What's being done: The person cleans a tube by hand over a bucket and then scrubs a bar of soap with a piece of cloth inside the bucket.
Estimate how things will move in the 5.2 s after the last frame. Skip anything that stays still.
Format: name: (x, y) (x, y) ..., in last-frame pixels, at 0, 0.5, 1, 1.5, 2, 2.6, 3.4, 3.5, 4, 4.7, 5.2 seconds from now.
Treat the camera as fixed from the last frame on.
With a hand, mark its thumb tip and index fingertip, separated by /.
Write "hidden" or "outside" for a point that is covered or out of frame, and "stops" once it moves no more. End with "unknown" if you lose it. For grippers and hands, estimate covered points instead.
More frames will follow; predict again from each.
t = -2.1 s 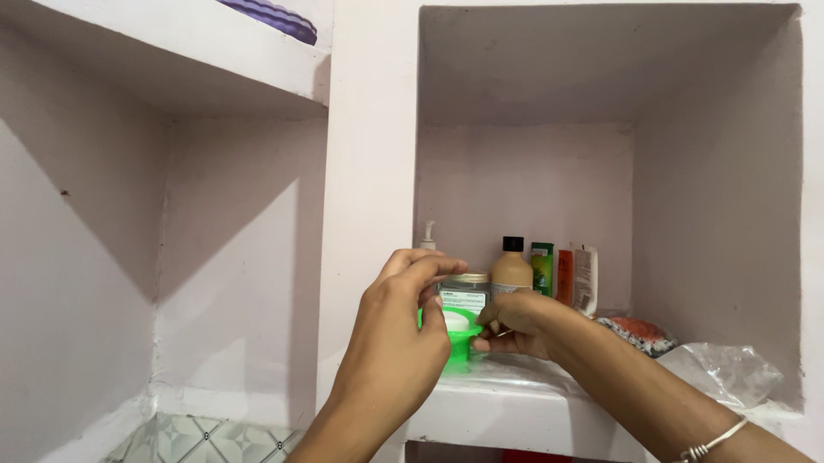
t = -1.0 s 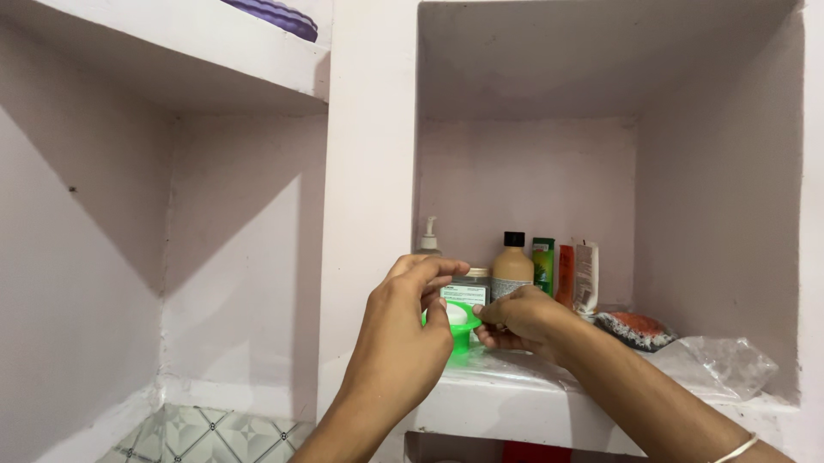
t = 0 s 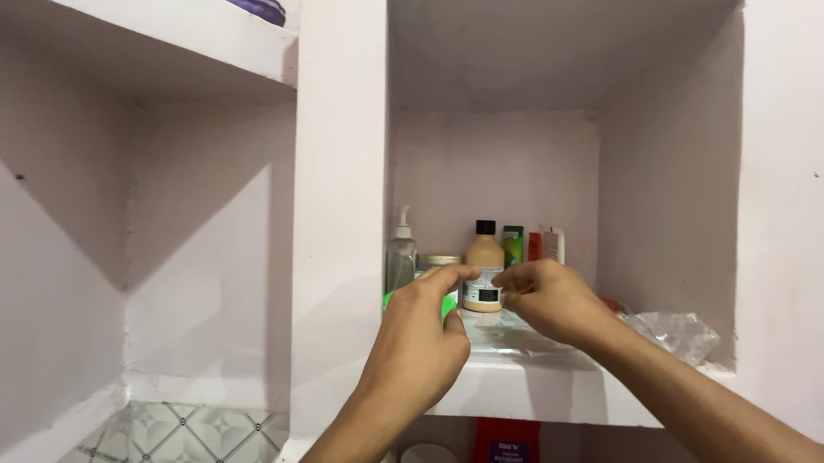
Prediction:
left hand: (451, 315)/(474, 268) (489, 323)/(510, 272) (570, 334)/(558, 268) (697, 344)/(636, 259) outside/(746, 295) outside outside outside outside outside outside
right hand: (508, 297)/(501, 284) (582, 297)/(568, 288) (614, 315)/(604, 296) (719, 324)/(702, 274) outside outside outside outside outside outside outside

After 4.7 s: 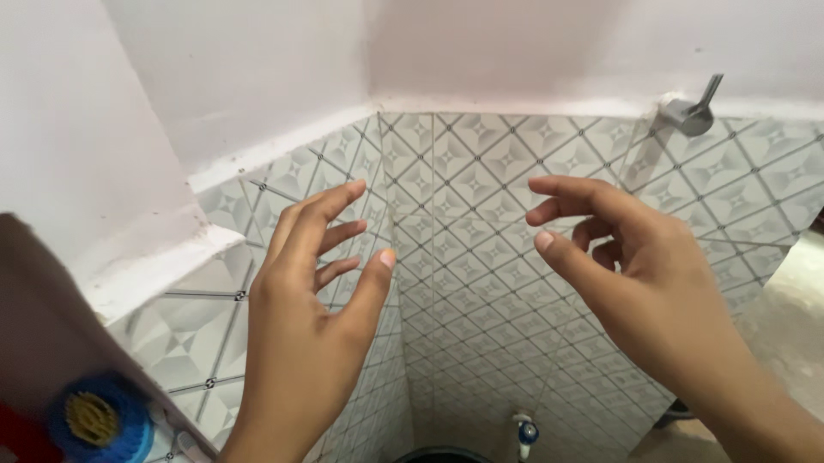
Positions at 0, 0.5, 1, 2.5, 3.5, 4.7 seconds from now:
left hand: (385, 258)/(360, 185) (428, 305)/(418, 265) (416, 346)/(408, 317) (276, 456)/(265, 370) outside outside
right hand: (545, 246)/(534, 190) (501, 292)/(496, 262) (473, 335)/(470, 312) (347, 454)/(358, 409) outside outside

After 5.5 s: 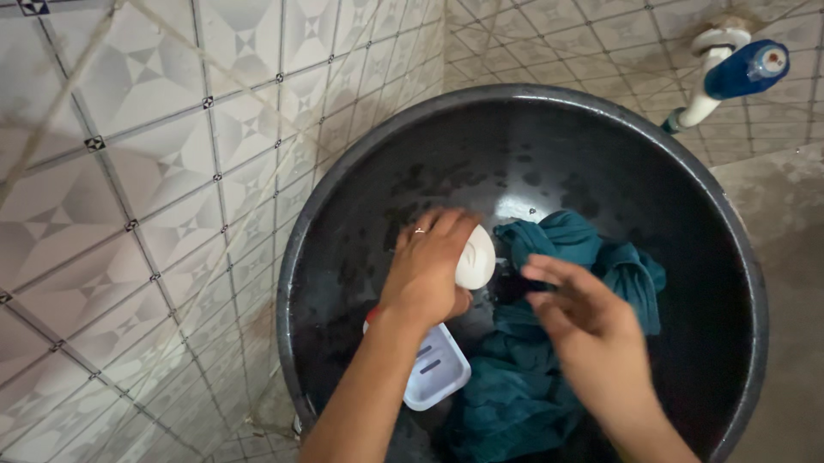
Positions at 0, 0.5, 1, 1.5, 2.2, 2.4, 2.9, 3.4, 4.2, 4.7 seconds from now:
white oval soap case: (472, 257) (471, 257) (473, 255) (472, 253) (472, 258) (477, 266) (505, 281) (525, 286) (507, 286) (506, 278)
teal cloth: (541, 341) (541, 341) (541, 341) (541, 341) (545, 312) (558, 310) (585, 293) (559, 330) (589, 343) (599, 341)
left hand: (460, 286)/(481, 214) (445, 287)/(473, 222) (463, 298)/(479, 221) (467, 289)/(470, 214) (496, 285)/(459, 225) (502, 282)/(469, 237) (482, 245)/(514, 241) (508, 242)/(530, 237) (480, 244)/(509, 242) (470, 231)/(506, 232)
right hand: (539, 304)/(533, 265) (514, 297)/(502, 255) (508, 297)/(495, 258) (504, 293)/(490, 254) (538, 265)/(545, 236) (572, 273)/(566, 248) (516, 318)/(518, 276) (550, 275)/(543, 252) (533, 285)/(526, 263) (550, 298)/(536, 278)

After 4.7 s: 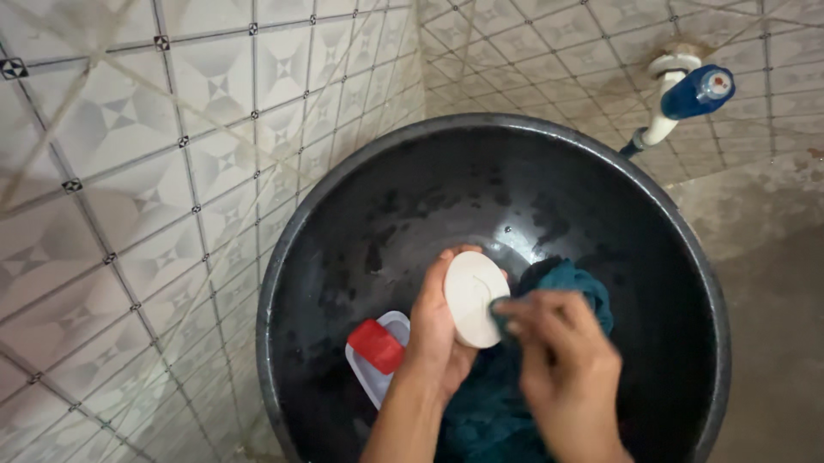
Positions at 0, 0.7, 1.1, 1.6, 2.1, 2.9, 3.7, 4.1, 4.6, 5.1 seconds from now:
white oval soap case: (476, 298) (481, 301) (477, 309) (450, 305) (446, 308) (447, 310) (466, 311) (469, 308) (464, 304) (448, 288)
teal cloth: (518, 364) (509, 371) (507, 373) (506, 362) (525, 339) (533, 327) (516, 342) (507, 350) (504, 356) (494, 355)
left hand: (444, 254)/(479, 253) (454, 258)/(486, 261) (453, 264)/(483, 263) (428, 266)/(453, 257) (420, 271)/(447, 256) (412, 284)/(449, 275) (439, 282)/(478, 293) (438, 281)/(477, 283) (421, 280)/(460, 272) (412, 272)/(444, 266)
right hand: (518, 318)/(504, 298) (496, 329)/(481, 304) (495, 326)/(478, 299) (501, 321)/(500, 302) (491, 332)/(486, 310) (484, 339)/(479, 313) (493, 321)/(484, 294) (500, 318)/(492, 290) (493, 284)/(480, 263) (483, 275)/(474, 254)

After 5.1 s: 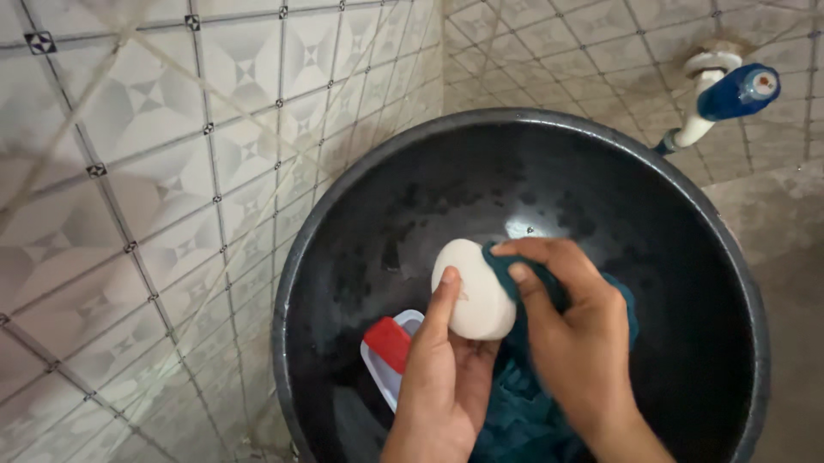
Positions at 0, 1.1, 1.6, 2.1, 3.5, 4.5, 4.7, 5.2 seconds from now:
white oval soap case: (474, 291) (482, 310) (456, 306) (477, 293) (478, 332) (463, 334) (464, 319) (473, 331)
teal cloth: (524, 363) (526, 350) (552, 325) (557, 328) (552, 338) (549, 340) (555, 332) (555, 331)
left hand: (438, 273)/(469, 268) (441, 274)/(452, 270) (420, 288)/(446, 284) (443, 278)/(473, 270) (456, 300)/(461, 266) (466, 283)/(460, 265) (444, 275)/(452, 257) (425, 279)/(484, 278)
right hand: (513, 279)/(506, 257) (525, 308)/(525, 278) (494, 311)/(495, 290) (505, 337)/(502, 316) (524, 333)/(519, 309) (520, 343)/(518, 326) (522, 364)/(518, 342) (510, 386)/(510, 359)

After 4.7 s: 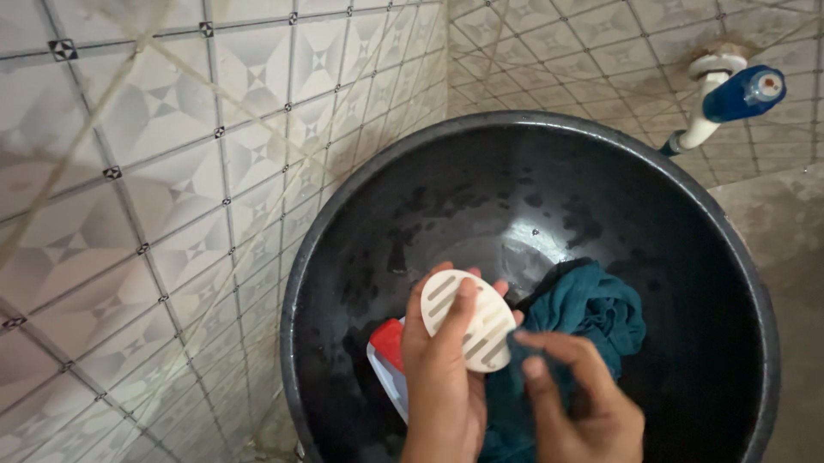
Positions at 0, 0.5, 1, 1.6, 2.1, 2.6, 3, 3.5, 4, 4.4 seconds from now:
white oval soap case: (469, 320) (478, 333) (484, 317) (494, 352) (485, 310) (519, 311) (517, 309) (521, 323) (517, 327) (550, 293)
teal cloth: (560, 334) (560, 333) (559, 335) (558, 334) (562, 329) (571, 352) stops
left hand: (449, 276)/(456, 259) (429, 280)/(488, 279) (450, 289)/(486, 282) (461, 299)/(492, 289) (425, 265)/(478, 243) (502, 284)/(496, 259) (493, 276)/(487, 256) (465, 275)/(482, 274) (510, 318)/(508, 260) (548, 357)/(502, 257)
right hand: (526, 366)/(522, 344) (515, 389)/(514, 361) (495, 376)/(494, 344) (513, 323)/(519, 297) (534, 365)/(541, 332) (508, 356)/(531, 301) (516, 351)/(553, 279) (502, 373)/(553, 289) (498, 400)/(547, 244) (510, 348)/(592, 239)

